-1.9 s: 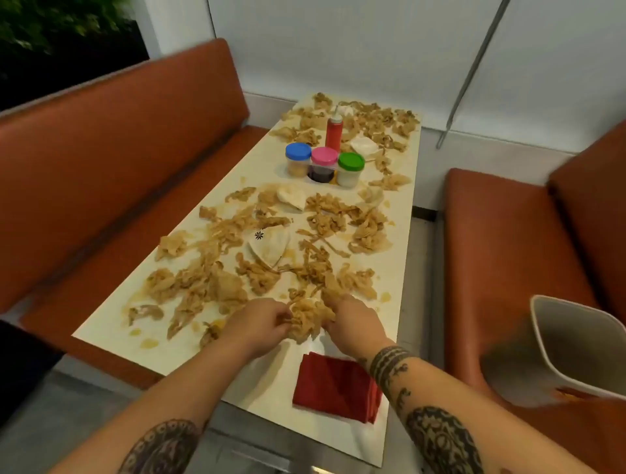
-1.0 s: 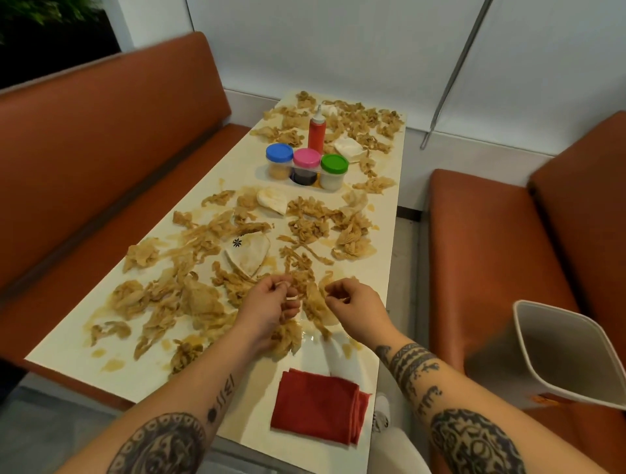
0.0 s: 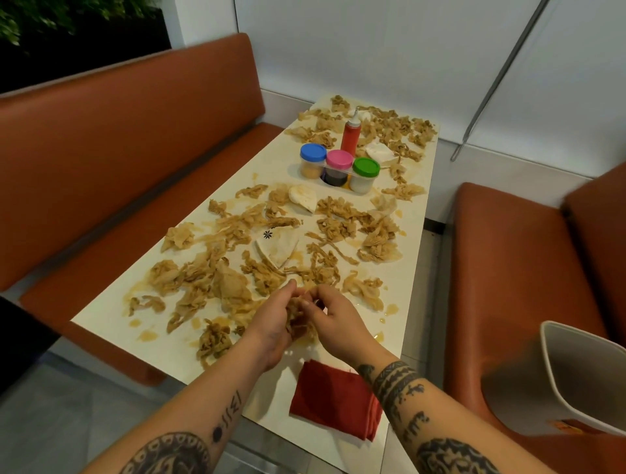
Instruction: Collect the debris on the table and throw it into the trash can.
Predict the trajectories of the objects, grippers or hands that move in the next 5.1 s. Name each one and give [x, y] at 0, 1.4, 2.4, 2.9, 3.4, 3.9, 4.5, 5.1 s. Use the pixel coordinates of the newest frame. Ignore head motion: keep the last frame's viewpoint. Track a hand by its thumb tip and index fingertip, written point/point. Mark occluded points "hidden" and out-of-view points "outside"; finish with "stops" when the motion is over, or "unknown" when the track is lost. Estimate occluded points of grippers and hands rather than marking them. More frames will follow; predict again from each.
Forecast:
handful of soggy brown paper scraps: [303, 299] [315, 285] [315, 310] [318, 292] [335, 288] [335, 306] [297, 295] [305, 268]
left hand: [293, 282]/[312, 296] [253, 309]/[261, 299] [267, 296]/[267, 301] [312, 280]/[313, 278] [258, 289]/[262, 288] [264, 306]/[265, 308] [226, 297]/[240, 283] [246, 303]/[248, 302]
right hand: [303, 300]/[305, 307] [321, 288]/[323, 300] [320, 299]/[310, 297] [333, 252]/[290, 275] [322, 286]/[324, 283] [333, 282]/[335, 288] [291, 299]/[303, 295] [293, 271]/[297, 275]

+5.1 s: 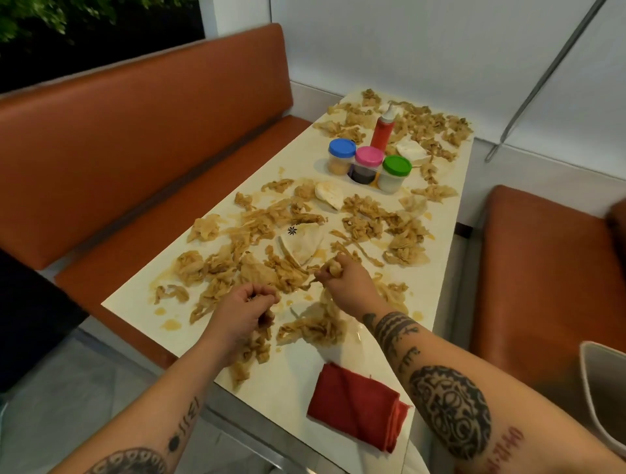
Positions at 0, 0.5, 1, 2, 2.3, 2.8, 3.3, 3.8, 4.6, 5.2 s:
handful of soggy brown paper scraps: [333, 269] [450, 278] outside outside hidden hidden hidden hidden hidden hidden
dark twisted brown paper scraps: [252, 352] [252, 352] [252, 352] [252, 352] [252, 352] [252, 352] [252, 352] [234, 339] [226, 320] [184, 325]
left hand: [271, 300]/[274, 299] [375, 289]/[382, 283] [575, 347]/[581, 340] outside [577, 323]/[590, 326] [386, 274]/[395, 270] [240, 320]/[249, 309] [230, 338]/[234, 318] [216, 276]/[230, 279] [187, 292]/[197, 295]
right hand: [320, 271]/[324, 274] [437, 255]/[425, 253] outside outside [607, 333]/[608, 330] [433, 278]/[431, 272] [288, 327]/[284, 318] [267, 338]/[269, 339] [286, 295]/[270, 314] [232, 342]/[248, 322]

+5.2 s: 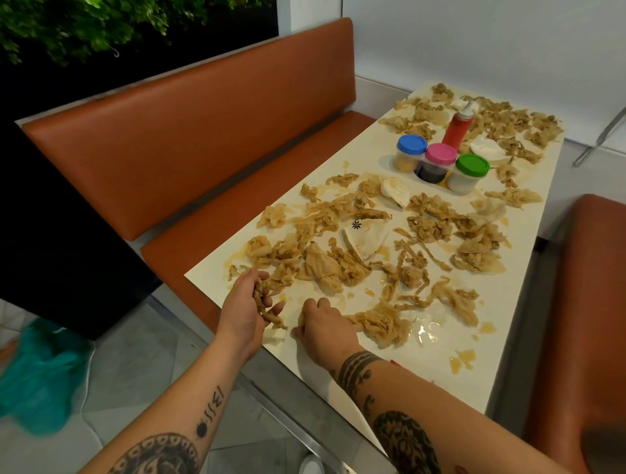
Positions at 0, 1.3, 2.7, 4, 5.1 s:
crumpled brown paper wad: [382, 324] [379, 312] [406, 304] outside hidden
left hand: [260, 274]/[268, 278] [368, 301]/[360, 306] [418, 271]/[415, 272] outside [467, 307]/[481, 303]
right hand: [295, 326]/[309, 310] [402, 311]/[406, 315] [465, 300]/[469, 290] outside [537, 320]/[533, 313]

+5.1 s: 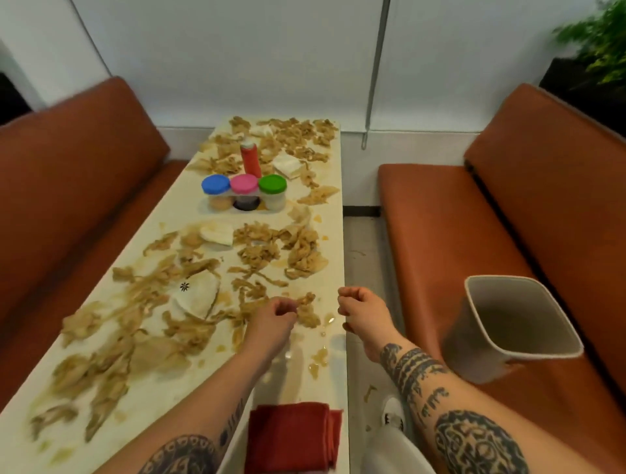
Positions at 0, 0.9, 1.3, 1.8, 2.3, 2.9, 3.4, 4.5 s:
ragged tan paper clump: [307, 311] [307, 311] [307, 311] [299, 308] [291, 306] [295, 306] [302, 304] [283, 296]
bunch of stringy brown paper strips: hidden [253, 346] [237, 347] [251, 333] hidden hidden hidden [224, 354]
left hand: [292, 318]/[299, 309] [249, 356]/[249, 342] [229, 325]/[235, 325] [249, 315]/[260, 311] [235, 333]/[243, 324] [272, 302]/[275, 297] [279, 296]/[279, 305] [213, 321]/[214, 323]
right hand: [342, 299]/[338, 294] [258, 337]/[266, 342] [277, 294]/[278, 299] [258, 328]/[260, 319] [294, 321]/[300, 326] [320, 288]/[318, 269] [318, 275]/[324, 291] [287, 285]/[283, 291]

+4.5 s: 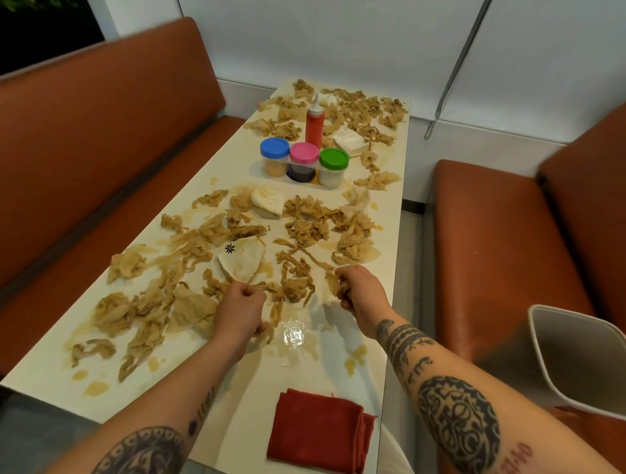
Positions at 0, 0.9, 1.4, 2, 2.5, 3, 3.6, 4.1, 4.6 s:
ragged tan paper clump: [336, 283] [329, 292] [325, 297] [397, 316] [573, 345] [614, 376] hidden hidden hidden
bunch of stringy brown paper strips: [264, 327] [269, 303] [253, 294] [314, 292] [548, 314] [595, 366] hidden hidden hidden
left hand: [259, 292]/[260, 294] [274, 285]/[270, 297] [243, 275]/[252, 284] [313, 269]/[325, 265] [557, 285]/[562, 288] outside/[625, 334] [485, 301]/[496, 303] [275, 312]/[286, 311] [190, 310]/[187, 299]
right hand: [342, 273]/[336, 277] [312, 290]/[313, 292] [328, 279]/[328, 291] [395, 303]/[390, 303] [577, 331]/[568, 328] outside [522, 318]/[517, 318] [342, 306]/[337, 302] [249, 324]/[244, 323]

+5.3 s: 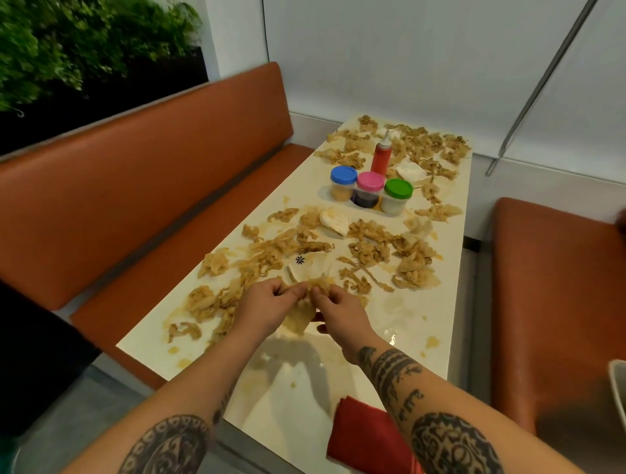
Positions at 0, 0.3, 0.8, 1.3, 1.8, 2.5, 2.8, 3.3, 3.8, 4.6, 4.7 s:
large soggy tan napkin: [301, 306] [311, 310] [299, 334] [279, 335] [288, 313] [277, 334] [287, 331] [304, 328] [357, 326] outside outside
small brown paper clump with a tail: [352, 304] [352, 304] [352, 304] [352, 304] [352, 304] [338, 308] [333, 309] [359, 297] [432, 325] outside outside
left hand: [301, 281]/[277, 302] [305, 276]/[303, 298] [301, 292]/[308, 301] [278, 298]/[281, 294] [301, 308]/[297, 314] [289, 282]/[288, 285] [293, 297]/[289, 300] [311, 292]/[315, 291] [361, 311]/[368, 299] outside outside
right hand: [313, 286]/[307, 292] [334, 284]/[325, 284] [342, 324]/[341, 327] [358, 317]/[355, 309] [322, 382]/[325, 372] [340, 310]/[337, 300] [341, 312]/[339, 315] [377, 277]/[370, 284] [455, 310]/[449, 312] outside outside

